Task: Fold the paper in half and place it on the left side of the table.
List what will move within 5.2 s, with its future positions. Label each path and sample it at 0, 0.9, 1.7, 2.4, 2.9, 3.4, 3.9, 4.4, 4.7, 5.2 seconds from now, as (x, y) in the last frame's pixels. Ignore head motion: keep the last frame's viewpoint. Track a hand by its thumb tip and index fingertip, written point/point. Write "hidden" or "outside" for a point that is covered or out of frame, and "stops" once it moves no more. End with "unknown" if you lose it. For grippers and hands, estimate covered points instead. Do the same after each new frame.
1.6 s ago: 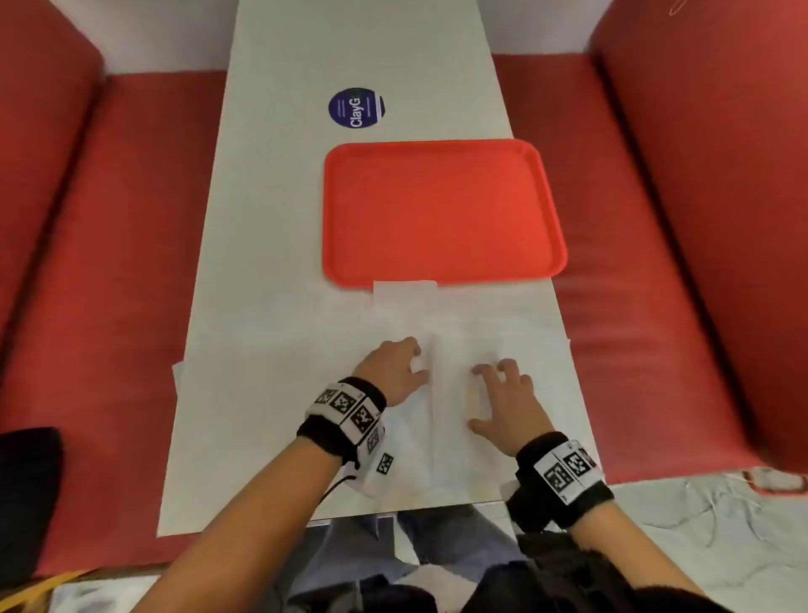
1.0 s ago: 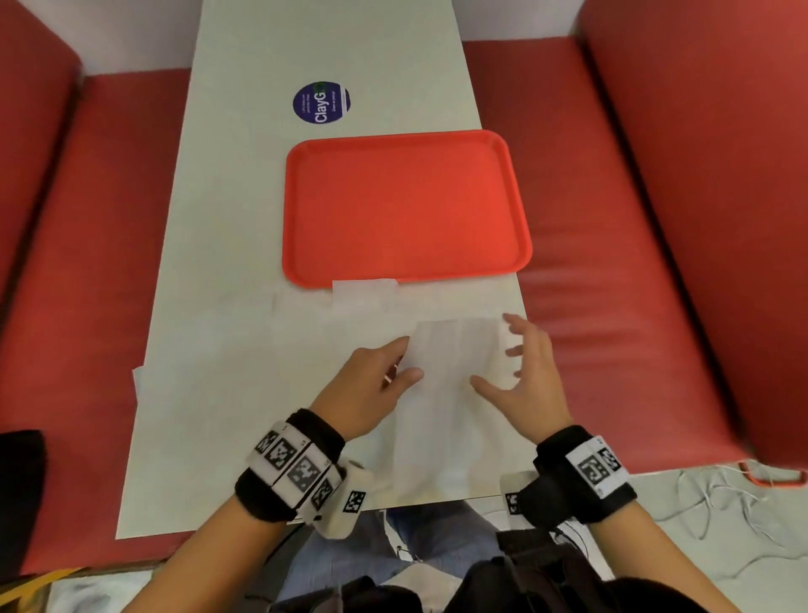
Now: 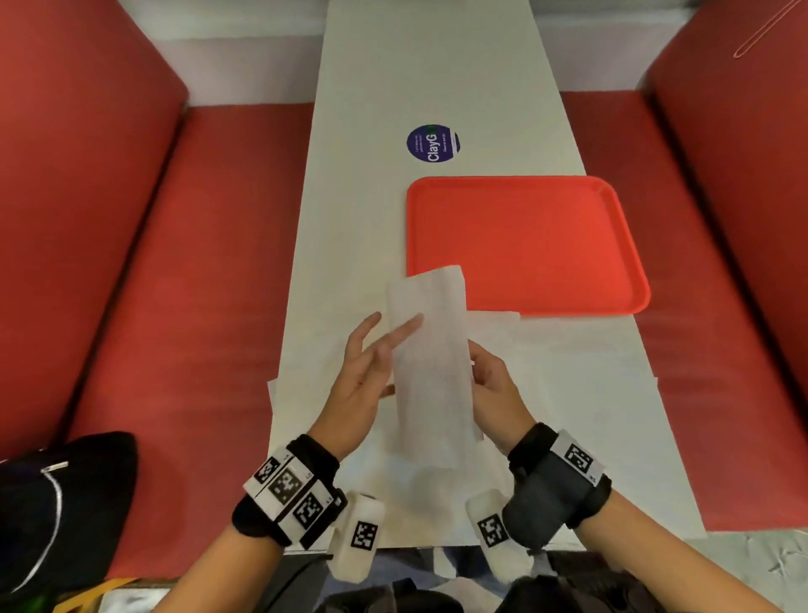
white paper napkin: (432, 367) (372, 262) (376, 255) (376, 255) (376, 255) hidden hidden hidden hidden hidden
white paper napkin: hidden (508, 415) (508, 415) (540, 321) (504, 344) (416, 289) (372, 252) stops
left hand: (391, 345)/(416, 321) (352, 268)/(358, 250) (445, 381)/(437, 349) (468, 343)/(437, 299) (488, 345)/(487, 323) (397, 300)/(401, 271) (355, 258)/(366, 230) (359, 266)/(358, 235) (416, 320)/(415, 313) (499, 371)/(487, 363)
right hand: (432, 366)/(428, 343) (510, 363)/(487, 373) (499, 405)/(527, 367) (584, 304)/(576, 281) (533, 322)/(528, 303) (514, 320)/(508, 324) (554, 321)/(547, 324) (544, 331)/(540, 330) (531, 400)/(541, 378) (540, 410)/(553, 383)

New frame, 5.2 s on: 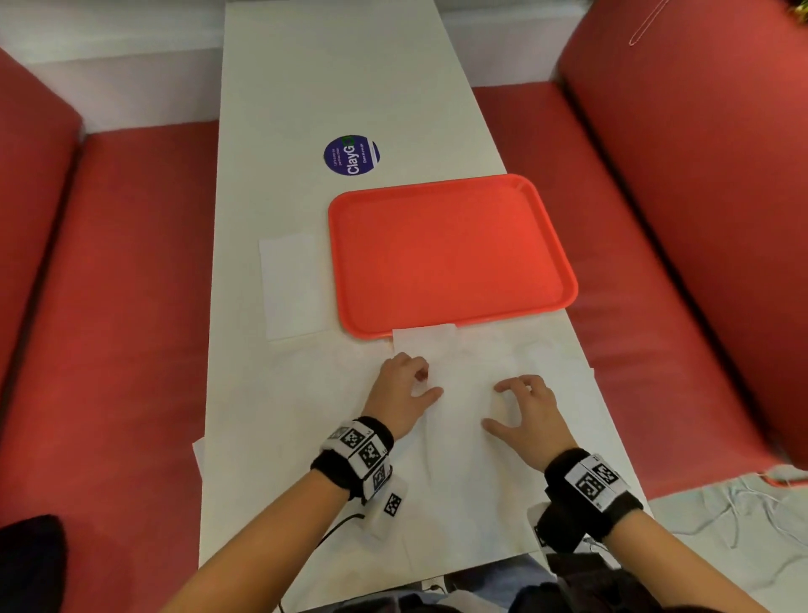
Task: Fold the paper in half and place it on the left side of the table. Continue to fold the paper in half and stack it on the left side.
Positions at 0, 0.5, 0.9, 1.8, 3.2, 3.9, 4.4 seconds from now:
white paper napkin: (470, 430) (472, 418) (430, 393) (316, 301) (283, 282) stops
white paper napkin: hidden hidden hidden hidden (314, 449) (316, 444) (369, 424)
left hand: (439, 389)/(427, 382) (425, 362)/(422, 358) (378, 382)/(373, 370) (296, 307)/(294, 259) (305, 362)/(307, 348) (307, 450)/(303, 413) (302, 416)/(287, 394)
right hand: (486, 422)/(496, 392) (507, 395)/(533, 339) (462, 378)/(463, 373) (448, 366)/(442, 355) (419, 430)/(414, 428) (321, 437)/(341, 437) (404, 398)/(434, 402)

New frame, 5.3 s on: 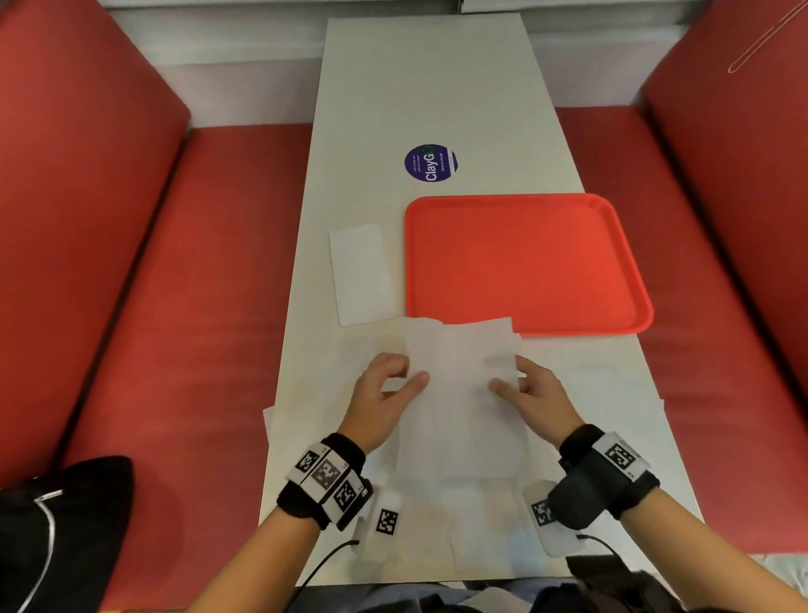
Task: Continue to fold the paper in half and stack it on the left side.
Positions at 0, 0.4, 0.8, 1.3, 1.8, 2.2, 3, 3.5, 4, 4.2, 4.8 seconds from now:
white paper napkin: (462, 397) (458, 373) (417, 336) (359, 268) (365, 273) (360, 270) (360, 270) (360, 270) (360, 270) (360, 270) hidden
white paper napkin: hidden hidden hidden hidden hidden (452, 468) (452, 468) (476, 423) (470, 382) (477, 379) (364, 236)
left hand: (425, 373)/(418, 378) (442, 377)/(444, 351) (400, 350)/(396, 314) (349, 276)/(344, 253) (354, 284)/(351, 255) (372, 286)/(370, 259) (476, 429)/(465, 411) (457, 392)/(433, 367) (393, 335)/(447, 352) (441, 357)/(456, 360) (348, 261)/(346, 228)
right hand: (491, 381)/(488, 365) (488, 341)/(466, 335) (469, 350)/(465, 338) (515, 346)/(511, 336) (517, 345)/(513, 337) (536, 386)/(535, 376) (517, 453)/(538, 400) (524, 402)/(530, 389) (500, 352)/(491, 342) (500, 342)/(487, 325) (518, 326)/(498, 337)

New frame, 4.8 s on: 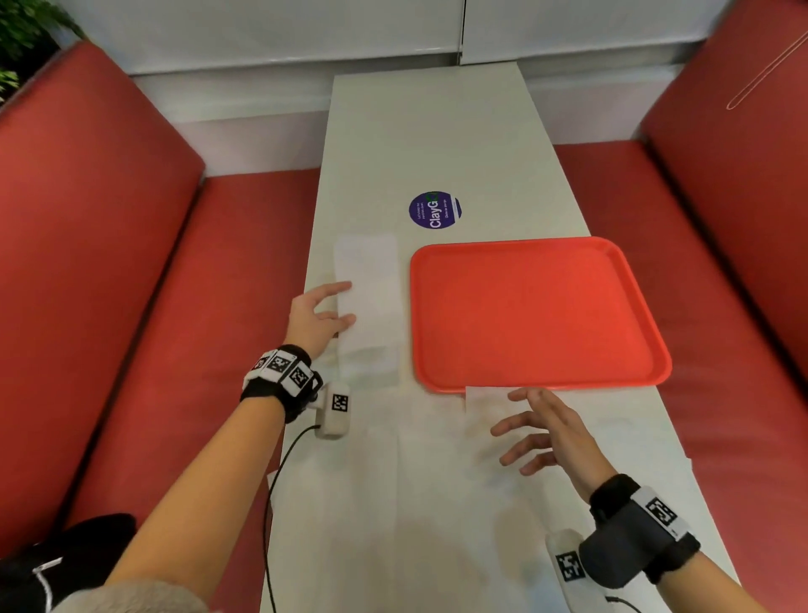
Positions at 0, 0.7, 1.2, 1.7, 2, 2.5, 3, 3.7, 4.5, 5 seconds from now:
white paper napkin: (369, 293) (364, 319) (367, 324) (367, 324) (367, 324) (367, 324) (367, 324) (367, 324) hidden hidden
white paper napkin: hidden hidden (509, 529) (509, 529) (517, 536) (577, 470) (586, 461) (540, 451) (363, 308) (364, 322)
left hand: (353, 319)/(351, 286) (354, 334)/(351, 310) (482, 449)/(478, 436) (516, 466)/(502, 453) (506, 460)/(504, 453) (526, 448)/(516, 430) (488, 398)/(553, 449) (514, 466)/(513, 433) (346, 326)/(350, 296) (347, 332)/(349, 311)
right hand: (529, 391)/(509, 399) (544, 387)/(526, 398) (557, 500)/(560, 490) (542, 521)/(557, 503) (528, 496)/(560, 485) (611, 459)/(607, 454) (647, 433)/(640, 433) (582, 442)/(591, 414) (584, 393)/(592, 376) (572, 408)/(575, 398)

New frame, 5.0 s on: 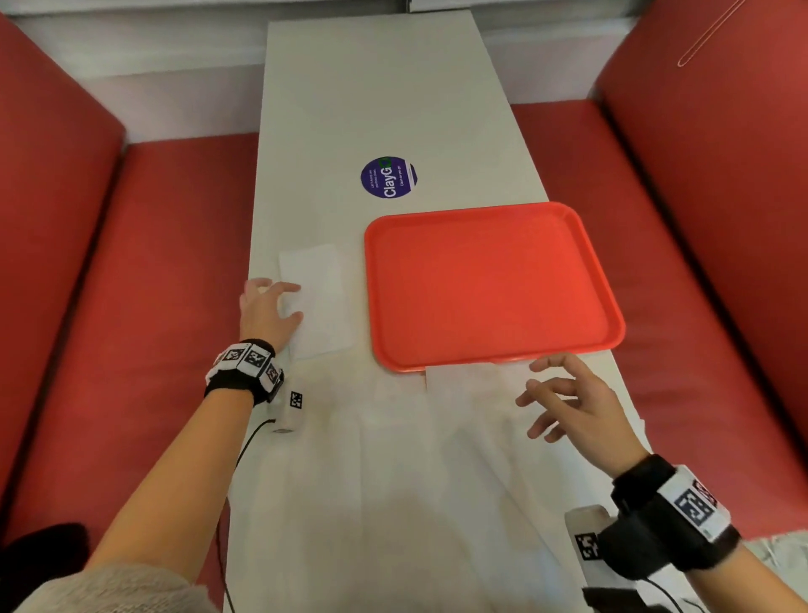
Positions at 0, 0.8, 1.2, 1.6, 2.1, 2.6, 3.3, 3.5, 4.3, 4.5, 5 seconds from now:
white paper napkin: (518, 480) (518, 480) (526, 458) (498, 438) (449, 430) (304, 289) (317, 299) stops
white paper napkin: hidden hidden hidden hidden hidden hidden (418, 505) (418, 505) (418, 505) (409, 512) (414, 461)
left hand: (298, 315)/(299, 293) (492, 439)/(485, 434) (503, 433)/(506, 422) (470, 455)/(469, 430) (435, 439)/(430, 405) (294, 293)/(288, 281) (299, 292)/(273, 275) (323, 336)/(321, 322) (371, 474)/(349, 440) (364, 461)/(351, 448) (343, 464)/(336, 448)
right hand: (531, 383)/(534, 372) (536, 492)/(540, 466) (544, 477)/(535, 451) (504, 442)/(492, 423) (484, 423)/(484, 389) (532, 401)/(533, 374) (526, 386)/(527, 370) (516, 412)/(514, 405) (445, 489)/(442, 464) (432, 491)/(439, 444) (449, 415)/(445, 412)

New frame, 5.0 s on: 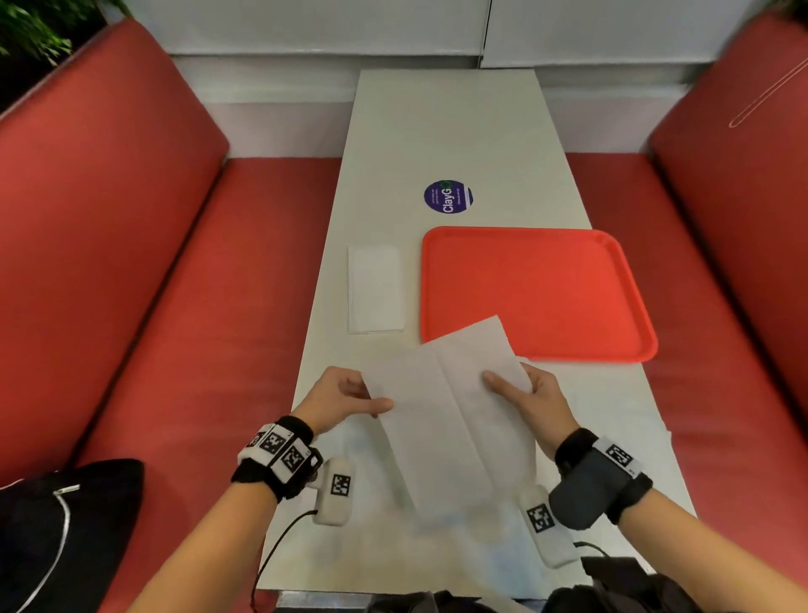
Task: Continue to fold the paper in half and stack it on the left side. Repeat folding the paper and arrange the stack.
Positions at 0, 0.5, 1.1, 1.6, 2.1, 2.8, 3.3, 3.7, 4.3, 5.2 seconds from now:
white paper napkin: (451, 417) (478, 401) (398, 293) (378, 278) (377, 288) (377, 288) (377, 288) (377, 288) (377, 288) hidden
white paper napkin: hidden hidden hidden hidden (550, 474) (550, 474) (548, 440) (536, 403) (523, 389) (404, 287)
left hand: (391, 405)/(385, 396) (443, 359)/(468, 363) (384, 293)/(386, 266) (364, 275)/(367, 256) (375, 276)/(373, 262) (539, 403)/(530, 399) (541, 372)/(535, 368) (536, 337)/(535, 353) (507, 377)/(498, 363) (390, 299)/(393, 267)
right hand: (487, 375)/(483, 375) (496, 370)/(478, 375) (522, 352)/(489, 366) (554, 329)/(520, 351) (593, 349)/(572, 358) (579, 480)/(598, 467) (602, 435)/(624, 436) (536, 392)/(545, 354) (583, 378)/(579, 358) (537, 361)/(523, 358)

